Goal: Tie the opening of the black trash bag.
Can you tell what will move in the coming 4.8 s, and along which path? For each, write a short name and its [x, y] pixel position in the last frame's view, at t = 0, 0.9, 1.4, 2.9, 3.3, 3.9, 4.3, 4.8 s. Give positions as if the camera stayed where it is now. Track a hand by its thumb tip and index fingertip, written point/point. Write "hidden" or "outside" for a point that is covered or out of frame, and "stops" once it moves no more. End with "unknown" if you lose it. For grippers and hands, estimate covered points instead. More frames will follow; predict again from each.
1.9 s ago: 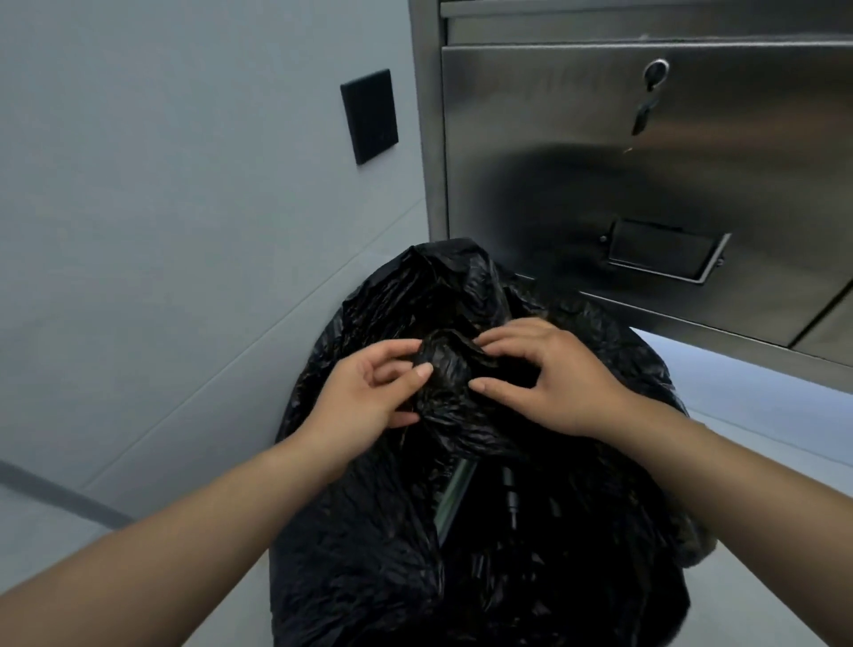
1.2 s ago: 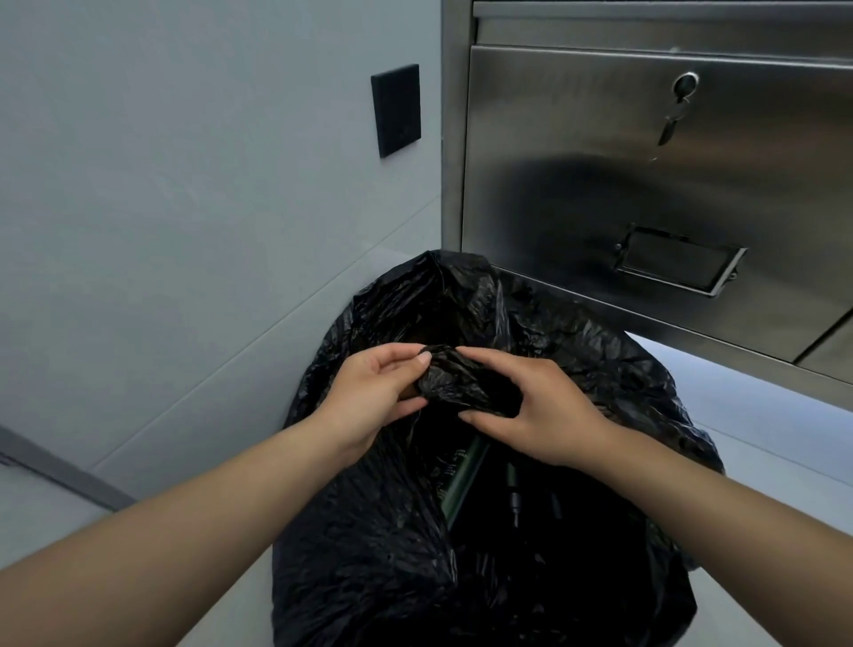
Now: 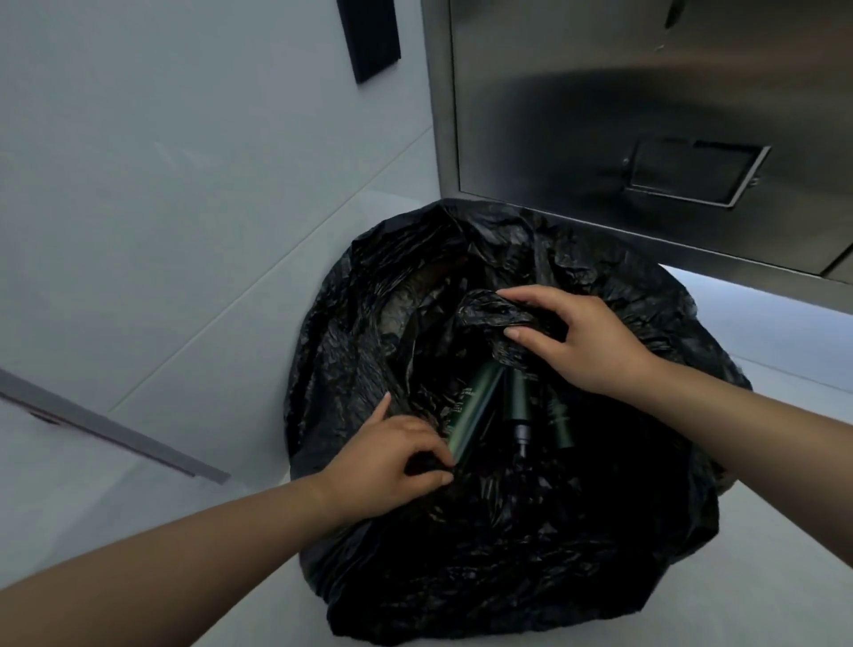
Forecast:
black trash bag: [504, 427] [498, 413] [502, 377] [496, 380] stops
left hand: [454, 472]/[455, 460] [434, 442]/[431, 433] [463, 283]/[461, 283] [485, 298]/[481, 299] [487, 315]/[486, 291] [494, 314]/[494, 305] [480, 300]/[489, 300] [472, 304]/[479, 292]
right hand: [508, 331]/[495, 290] [494, 325]/[483, 284] [509, 315]/[499, 274] [496, 315]/[478, 283] [494, 311]/[482, 295] [499, 305]/[494, 305] [496, 296]/[498, 313] [490, 316]/[487, 297]

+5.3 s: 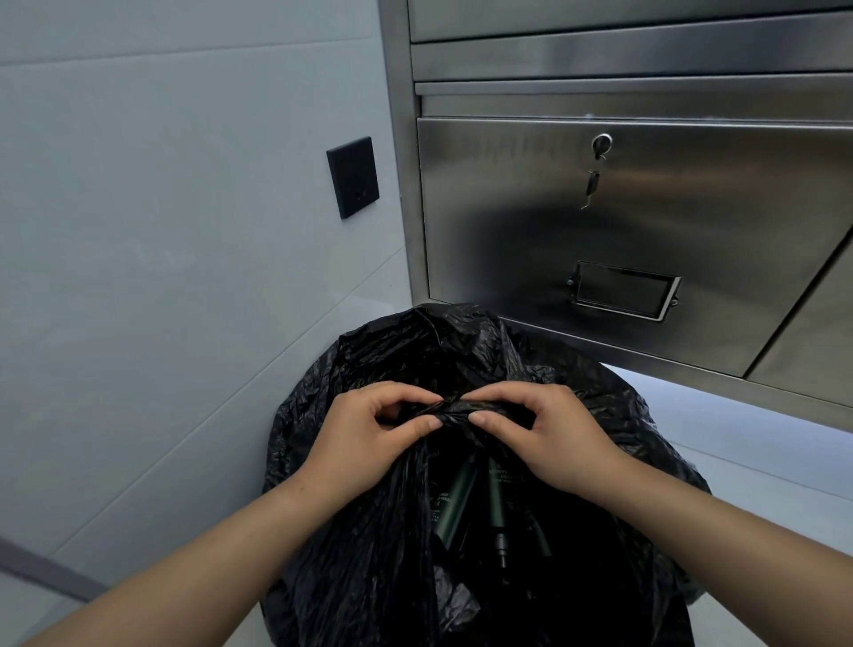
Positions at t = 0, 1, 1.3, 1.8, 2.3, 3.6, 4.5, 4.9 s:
left hand: [442, 420]/[444, 398] [466, 410]/[462, 401] [477, 435]/[473, 419] [476, 427]/[484, 394] [450, 417]/[456, 387] [458, 431]/[459, 412] [455, 412]/[468, 409] [443, 395]/[464, 395]
right hand: [469, 416]/[457, 403] [458, 413]/[455, 375] [471, 397]/[472, 406] [485, 378]/[485, 390] [464, 426]/[467, 377] [489, 418]/[464, 399] [471, 404]/[463, 396] [473, 414]/[455, 380]

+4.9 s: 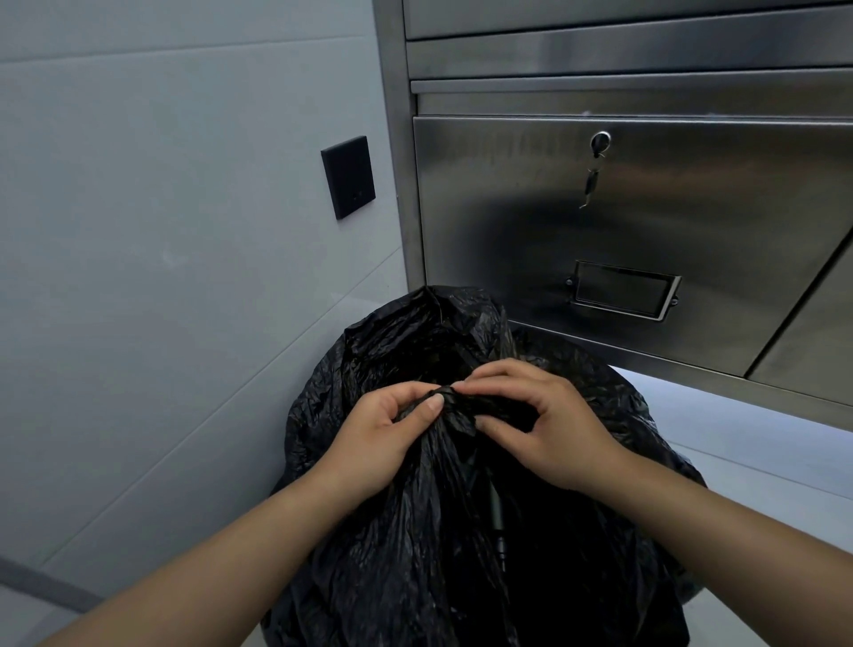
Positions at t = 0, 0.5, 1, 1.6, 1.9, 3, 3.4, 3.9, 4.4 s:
black trash bag: [477, 491] [475, 492] [475, 497] [479, 520] [477, 522] [485, 492] [485, 504] [485, 506] [493, 476]
left hand: [441, 400]/[462, 399] [443, 401]/[464, 405] [445, 399]/[470, 400] [456, 433]/[452, 428] [451, 422]/[449, 412] [437, 356]/[435, 355] [429, 355]/[448, 362] [412, 369]/[431, 386] [457, 310]/[480, 328]
right hand: [471, 418]/[453, 384] [466, 440]/[446, 395] [464, 412]/[457, 402] [483, 403]/[483, 408] [488, 393]/[487, 394] [538, 350]/[541, 352] [539, 346]/[538, 355] [520, 388]/[526, 394] [555, 312]/[548, 316]

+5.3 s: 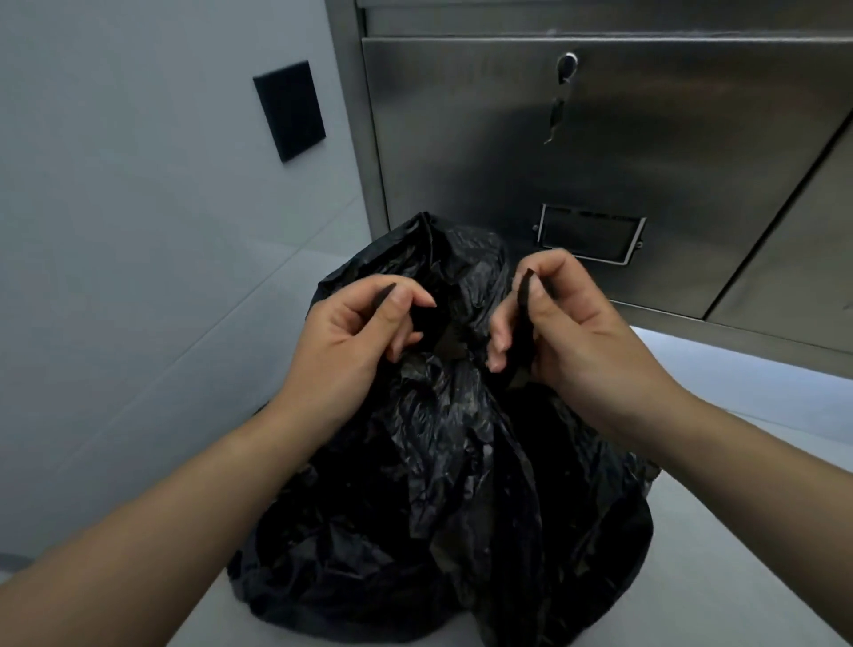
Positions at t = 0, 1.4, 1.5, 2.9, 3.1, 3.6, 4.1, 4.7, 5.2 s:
black trash bag: [446, 454] [443, 481] [445, 496] [430, 514] [423, 509] [432, 509] [425, 497] stops
left hand: [411, 285]/[435, 302] [433, 361]/[442, 395] [426, 396]/[429, 429] [387, 461]/[374, 483] [355, 438]/[346, 462] [406, 378]/[408, 410] [356, 454]/[358, 455] [357, 378]/[364, 400] [347, 391]/[344, 415]
right hand: [522, 281]/[516, 295] [467, 394]/[472, 405] [470, 443]/[477, 454] [550, 487]/[559, 492] [579, 468]/[586, 474] [537, 379]/[541, 389] [596, 478]/[600, 480] [560, 385]/[569, 405] [593, 372]/[596, 385]

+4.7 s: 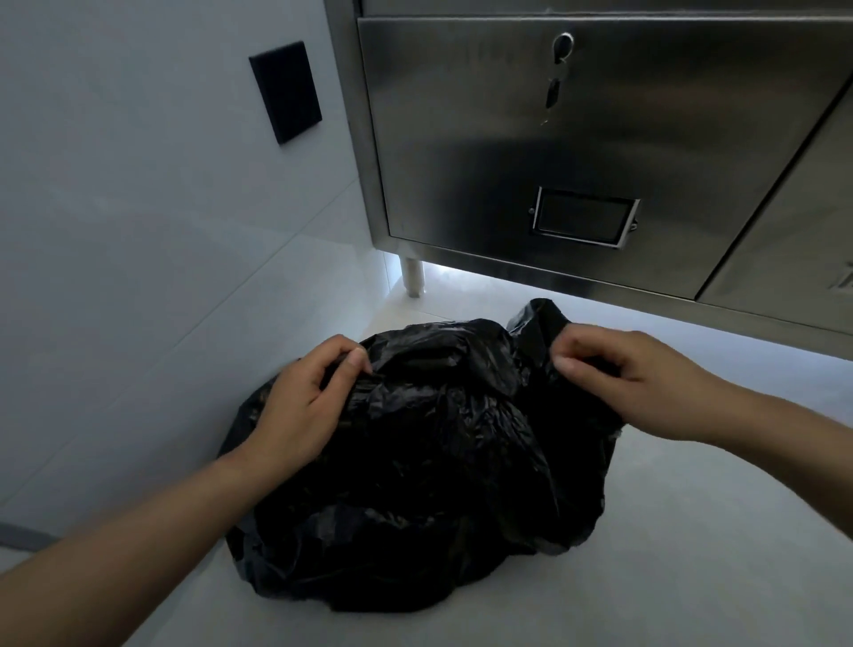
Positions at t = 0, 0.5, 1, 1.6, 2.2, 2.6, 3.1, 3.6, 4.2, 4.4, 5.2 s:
black trash bag: [424, 460] [423, 468] [421, 468] [417, 461] [426, 447] [425, 454] [426, 457] [426, 462] [433, 455] [433, 457] [428, 477]
left hand: [360, 353]/[367, 375] [349, 369]/[346, 392] [356, 317]/[361, 344] [362, 310]/[390, 309] [417, 342]/[406, 317] [391, 393]/[387, 382] [422, 409]/[418, 399] [430, 408]/[426, 401] [464, 403]/[458, 376] [468, 419]/[461, 396] [406, 472]/[397, 446]
right hand: [556, 357]/[565, 375] [588, 348]/[591, 361] [565, 304]/[564, 324] [501, 306]/[511, 312] [466, 335]/[484, 303] [440, 401]/[451, 354] [421, 424]/[418, 398] [427, 417]/[428, 407] [477, 382]/[482, 385] [480, 394]/[466, 378] [389, 496]/[377, 451]

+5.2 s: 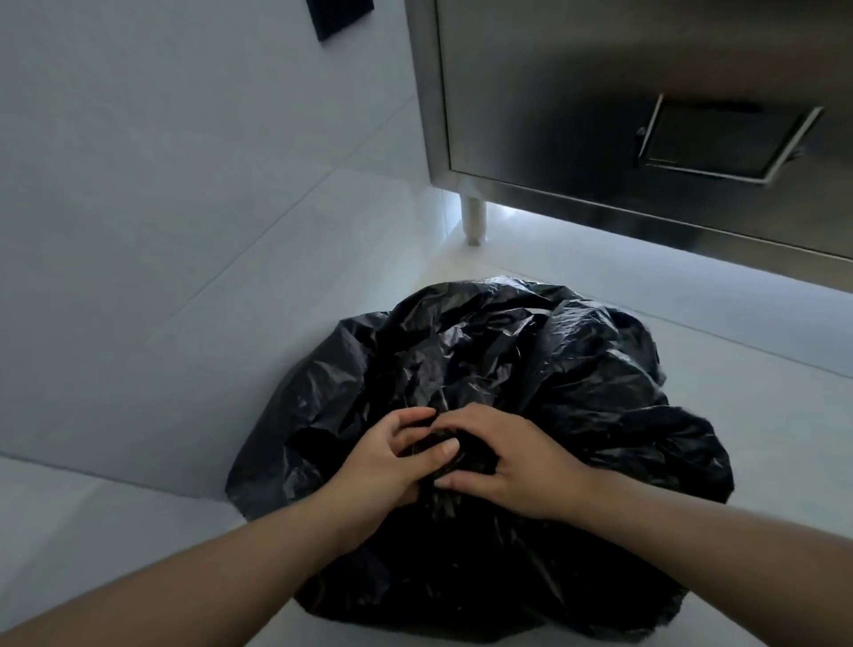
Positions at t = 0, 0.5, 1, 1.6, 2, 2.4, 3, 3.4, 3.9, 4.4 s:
black trash bag: [480, 460] [517, 382] hidden hidden hidden hidden hidden hidden hidden hidden
left hand: [455, 453]/[445, 417] [172, 294]/[296, 323] unknown
right hand: [433, 478]/[422, 423] [614, 410]/[661, 251] unknown

